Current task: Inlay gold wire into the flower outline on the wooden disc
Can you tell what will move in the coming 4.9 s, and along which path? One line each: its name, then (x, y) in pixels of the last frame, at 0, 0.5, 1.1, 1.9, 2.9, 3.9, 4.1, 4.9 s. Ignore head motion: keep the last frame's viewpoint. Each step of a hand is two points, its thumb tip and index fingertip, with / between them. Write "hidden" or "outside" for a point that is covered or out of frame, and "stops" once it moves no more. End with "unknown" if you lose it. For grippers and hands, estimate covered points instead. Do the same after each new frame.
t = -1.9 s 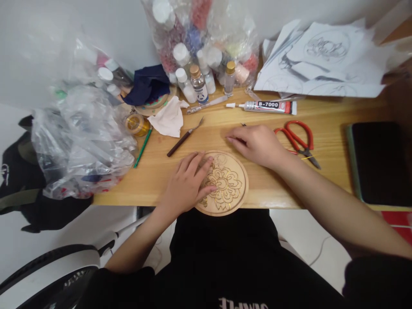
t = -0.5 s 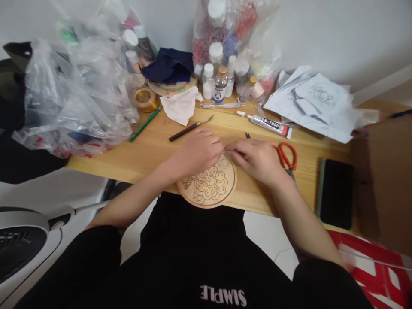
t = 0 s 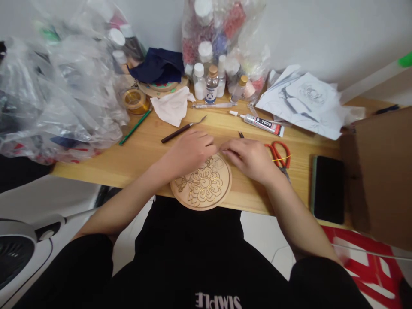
left hand: (208, 150)/(207, 154) (218, 147)/(209, 152) (214, 148)/(207, 156) (212, 149)/(208, 155) (218, 148)/(213, 152) (216, 145)/(219, 150) (216, 145)/(221, 148) (215, 147)/(215, 148)

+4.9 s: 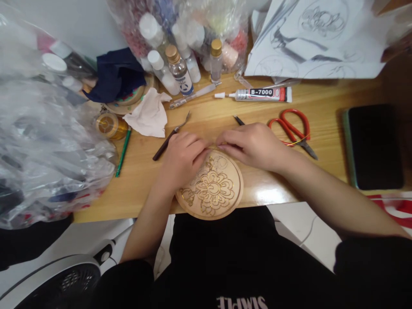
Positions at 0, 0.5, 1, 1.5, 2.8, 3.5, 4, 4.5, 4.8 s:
left hand: (211, 148)/(212, 148) (209, 151)/(215, 149) (210, 149)/(216, 150) (210, 149)/(214, 151) (208, 151)/(215, 154) stops

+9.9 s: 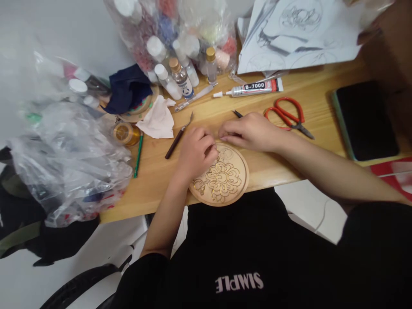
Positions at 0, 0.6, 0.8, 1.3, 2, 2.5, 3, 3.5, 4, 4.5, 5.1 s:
round wooden disc with flower outline: (218, 174) (218, 174) (218, 174) (217, 177) (216, 179) (223, 173) (220, 172) (217, 170) (217, 170) (220, 175) (225, 169)
left hand: (213, 146)/(212, 152) (208, 143)/(208, 149) (208, 145)/(209, 150) (216, 170)/(215, 173) (200, 168)/(198, 164) (194, 173)/(197, 162) (201, 187)/(196, 172) (204, 182)/(207, 189) (203, 184)/(205, 194) (184, 174)/(191, 180) (175, 168)/(182, 173)
right hand: (223, 138)/(220, 140) (219, 137)/(216, 138) (221, 137)/(217, 139) (232, 157)/(226, 161) (252, 195)/(245, 194) (251, 190)/(247, 188) (220, 175)/(221, 175) (214, 180)/(216, 180) (214, 182)/(217, 183) (211, 161)/(207, 156) (216, 84)/(219, 90)

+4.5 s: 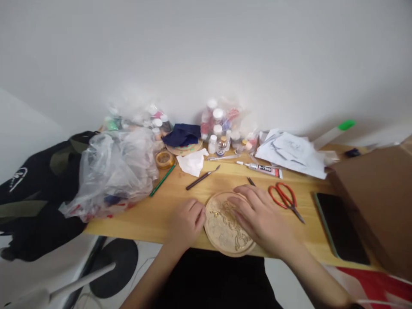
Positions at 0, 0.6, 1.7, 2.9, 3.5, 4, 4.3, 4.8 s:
B-7000 glue tube: (265, 169) (265, 169) (259, 167) (243, 163) (252, 183) (242, 195) stops
small white glue cap: (240, 163) (240, 163) (240, 163) hidden hidden (206, 223) stops
left hand: (202, 209)/(203, 218) (193, 202)/(195, 209) (201, 200)/(196, 192) (231, 171)/(231, 167) (223, 200)/(213, 207) (209, 222)/(202, 232) (207, 220)/(202, 231) (206, 220)/(202, 232)
right hand: (236, 207)/(232, 202) (251, 161)/(249, 164) (254, 173)/(256, 164) (259, 173)/(248, 164) (252, 174)/(245, 181) (239, 185)/(234, 192) (236, 189)/(233, 197) (236, 189)/(234, 197)

